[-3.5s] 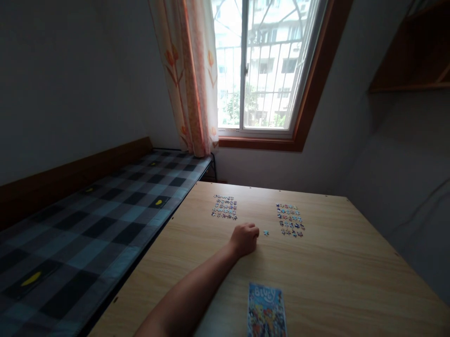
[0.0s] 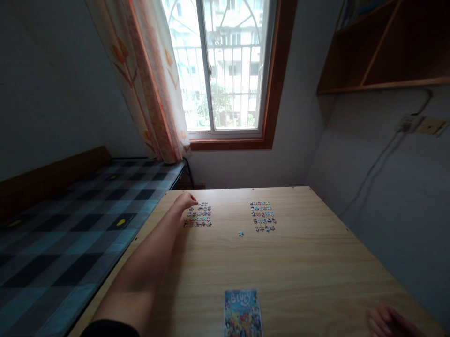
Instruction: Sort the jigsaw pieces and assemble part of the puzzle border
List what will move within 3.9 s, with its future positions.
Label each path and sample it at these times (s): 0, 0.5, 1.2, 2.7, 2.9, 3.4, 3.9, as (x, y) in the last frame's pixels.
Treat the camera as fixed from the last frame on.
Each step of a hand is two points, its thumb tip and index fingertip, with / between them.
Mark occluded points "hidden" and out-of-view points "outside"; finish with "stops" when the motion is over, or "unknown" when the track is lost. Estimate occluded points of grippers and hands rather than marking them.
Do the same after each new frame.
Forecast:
blue patterned jigsaw piece: (196, 203) (234, 229) (239, 235) (240, 235) (241, 235) stops
left hand: (199, 205)/(196, 204) (234, 228)/(237, 227) (242, 236)/(245, 237) (240, 234)/(242, 235) (240, 235)/(241, 235) (240, 235)/(241, 235) (242, 238)/(245, 238)

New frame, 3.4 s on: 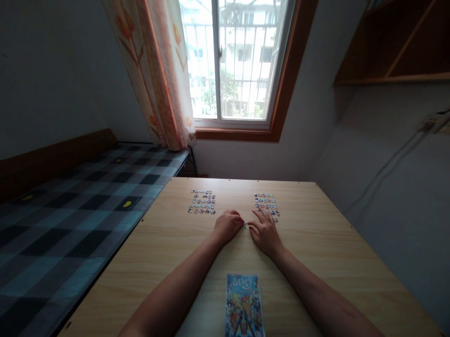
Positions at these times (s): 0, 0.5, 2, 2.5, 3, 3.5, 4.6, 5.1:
left hand: (242, 223)/(244, 224) (245, 226)/(247, 227) (242, 226)/(245, 226) (245, 227)/(245, 229) (244, 227)/(245, 230) (243, 225)/(241, 228) (233, 221)/(232, 229) (185, 203)/(182, 202)
right hand: (252, 227)/(247, 225) (254, 229)/(248, 228) (258, 229)/(253, 231) stops

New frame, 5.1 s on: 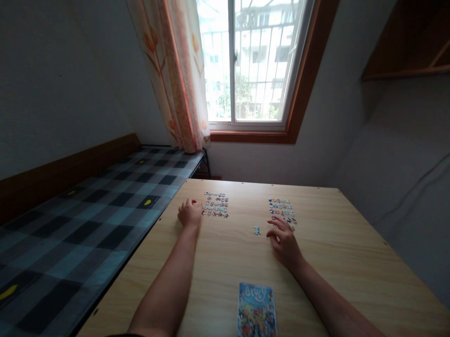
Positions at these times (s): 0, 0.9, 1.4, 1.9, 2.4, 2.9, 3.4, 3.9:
multicolored jigsaw edge piece: hidden (204, 211) (217, 218) (234, 227) (254, 237) (256, 238) stops
left hand: (199, 204)/(196, 203) (204, 206)/(195, 200) (193, 222)/(186, 202) (247, 241)/(251, 213) (253, 239)/(254, 235) (253, 238)/(257, 237) (254, 241)/(258, 240) (258, 237)/(260, 232)
right hand: (273, 234)/(268, 239) (273, 235)/(268, 240) (273, 234)/(267, 239) (273, 234)/(267, 238) (270, 238)/(257, 231) stops

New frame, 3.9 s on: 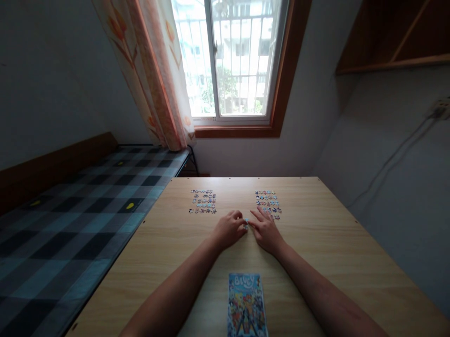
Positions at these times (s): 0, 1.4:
right hand: (255, 227)/(246, 223) (265, 224)/(255, 220)

